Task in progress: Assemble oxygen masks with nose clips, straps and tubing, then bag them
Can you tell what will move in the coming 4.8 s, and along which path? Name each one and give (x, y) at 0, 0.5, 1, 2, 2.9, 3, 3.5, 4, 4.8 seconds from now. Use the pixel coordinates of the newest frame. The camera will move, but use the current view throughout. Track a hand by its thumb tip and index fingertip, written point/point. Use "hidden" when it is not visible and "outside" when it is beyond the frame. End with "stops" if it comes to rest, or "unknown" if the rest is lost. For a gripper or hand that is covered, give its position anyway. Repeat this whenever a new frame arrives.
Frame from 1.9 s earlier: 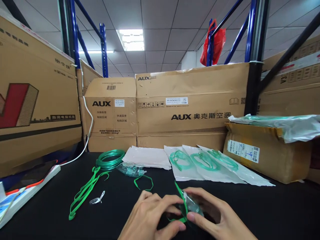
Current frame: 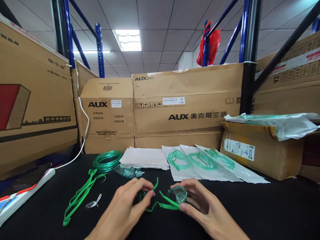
clear oxygen mask: (178, 196) (179, 198) (180, 202) (178, 218) (180, 217) (180, 217) (176, 212) (171, 208) (181, 204)
green elastic strap: (159, 204) (168, 202) (167, 208) (173, 231) (162, 221) (162, 222) (163, 220) (165, 210) (169, 229)
left hand: (150, 190)/(155, 191) (160, 200)/(166, 198) (158, 200)/(165, 200) (164, 206)/(170, 207) (171, 216)/(177, 207) (171, 214)/(176, 209) (164, 215)/(173, 208) (161, 209)/(169, 203) (170, 218)/(175, 209)
right hand: (179, 200)/(178, 190) (181, 204)/(176, 186) (180, 210)/(176, 191) (180, 204)/(171, 200) (180, 211)/(175, 217) (180, 213)/(175, 218) (184, 209)/(181, 211) (200, 195)/(199, 197) (175, 215)/(171, 197)

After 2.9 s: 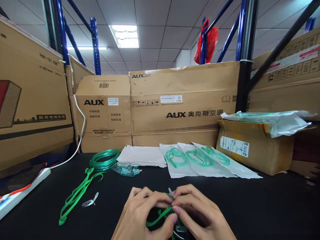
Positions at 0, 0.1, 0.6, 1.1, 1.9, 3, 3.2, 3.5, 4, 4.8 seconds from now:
clear oxygen mask: (176, 212) (176, 212) (172, 208) (168, 204) (177, 199) (183, 198) (181, 202) (180, 202) stops
green elastic strap: (159, 217) (159, 217) (160, 215) (162, 206) (166, 224) (156, 203) (153, 208) (152, 210) (150, 212) (149, 213)
coiled green tubing: (105, 157) (105, 157) (105, 157) (105, 157) (105, 157) (105, 157) (105, 157) (105, 157) (105, 157) (111, 126)
left hand: (168, 212)/(173, 203) (168, 210)/(172, 204) (161, 211)/(169, 204) (158, 205)/(165, 200) (167, 214)/(171, 205) (136, 199)/(130, 207) (131, 193)/(126, 199) (107, 146)/(102, 150) (102, 151)/(100, 147) (107, 113)/(105, 115)
right hand: (176, 206)/(172, 212) (176, 208)/(172, 213) (181, 205)/(177, 206) (195, 191)/(195, 193) (171, 210)/(168, 193) (183, 207)/(177, 185) (177, 210)/(172, 192) unknown

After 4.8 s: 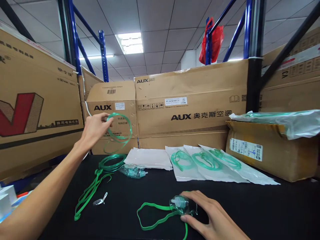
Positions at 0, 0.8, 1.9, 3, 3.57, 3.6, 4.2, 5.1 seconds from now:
clear oxygen mask: (183, 205) (224, 186) (186, 216) (189, 193) (186, 199) (186, 199) (184, 200) (181, 201)
green elastic strap: (155, 215) (209, 211) outside (185, 216) (181, 219) (181, 219) (186, 223) (181, 226)
coiled green tubing: (118, 130) (166, 209) (163, 212) (165, 201) (163, 202) (163, 202) (163, 209) (162, 210)
left hand: (114, 118)/(113, 120) (145, 189)/(143, 185) (160, 189)/(164, 186) (165, 191)/(166, 191) (165, 196)/(171, 195) (165, 197)/(171, 195) (164, 199)/(168, 199) (161, 198)/(166, 209)
right hand: (181, 215)/(177, 195) (220, 188)/(216, 176) (185, 230)/(179, 207) (187, 202)/(183, 188) (183, 211)/(180, 191) (183, 212)/(180, 192) (177, 201)/(179, 195) (174, 216)/(181, 210)

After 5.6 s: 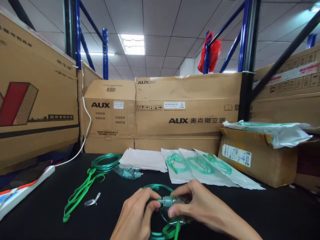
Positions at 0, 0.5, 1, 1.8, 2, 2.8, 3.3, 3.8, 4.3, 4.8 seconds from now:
left hand: (155, 197)/(161, 207) (157, 201)/(164, 207) (158, 202)/(164, 204) (156, 202)/(161, 203) (155, 201)/(159, 203) (152, 201)/(159, 204) (153, 201)/(159, 204) (157, 204)/(160, 216) (154, 202)/(160, 207) (152, 202)/(158, 204)
right hand: (166, 214)/(172, 214) (171, 213)/(175, 216) (168, 211)/(174, 212) (170, 210)/(173, 211) (168, 207)/(169, 210) (167, 210)/(168, 212) (168, 210)/(167, 211) (167, 219)/(166, 198) (163, 214)/(164, 199) (168, 210)/(164, 210)

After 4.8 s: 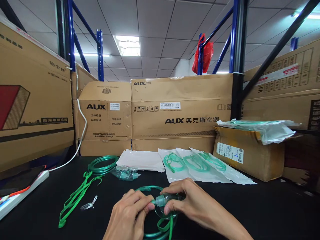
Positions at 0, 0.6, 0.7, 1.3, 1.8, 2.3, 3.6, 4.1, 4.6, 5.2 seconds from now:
clear oxygen mask: (169, 202) (170, 203) (170, 202) (169, 205) (168, 208) (168, 208) (167, 207) (169, 203) (167, 202) (167, 200)
green elastic strap: (166, 225) (170, 226) (170, 225) (168, 230) (167, 232) (167, 232) (167, 230) (168, 225) (175, 227) (175, 225)
left hand: (150, 201)/(156, 203) (153, 202)/(160, 203) (154, 204)/(160, 199) (152, 200)/(156, 199) (147, 203)/(155, 207) (149, 203)/(155, 208) (150, 203)/(157, 208) (152, 203)/(156, 208) (154, 207)/(155, 225) (158, 205)/(159, 227)
right hand: (165, 208)/(161, 209) (168, 203)/(162, 202) (167, 200)/(163, 197) (162, 201)/(164, 204) (165, 207)/(162, 210) (169, 209)/(165, 215) (170, 209)/(164, 216) (166, 209)/(164, 208) (165, 214)/(158, 194) (166, 208)/(160, 192)

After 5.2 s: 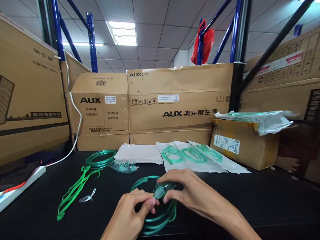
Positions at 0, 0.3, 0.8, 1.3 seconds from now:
right hand: (164, 197)/(158, 183) (165, 193)/(161, 194) stops

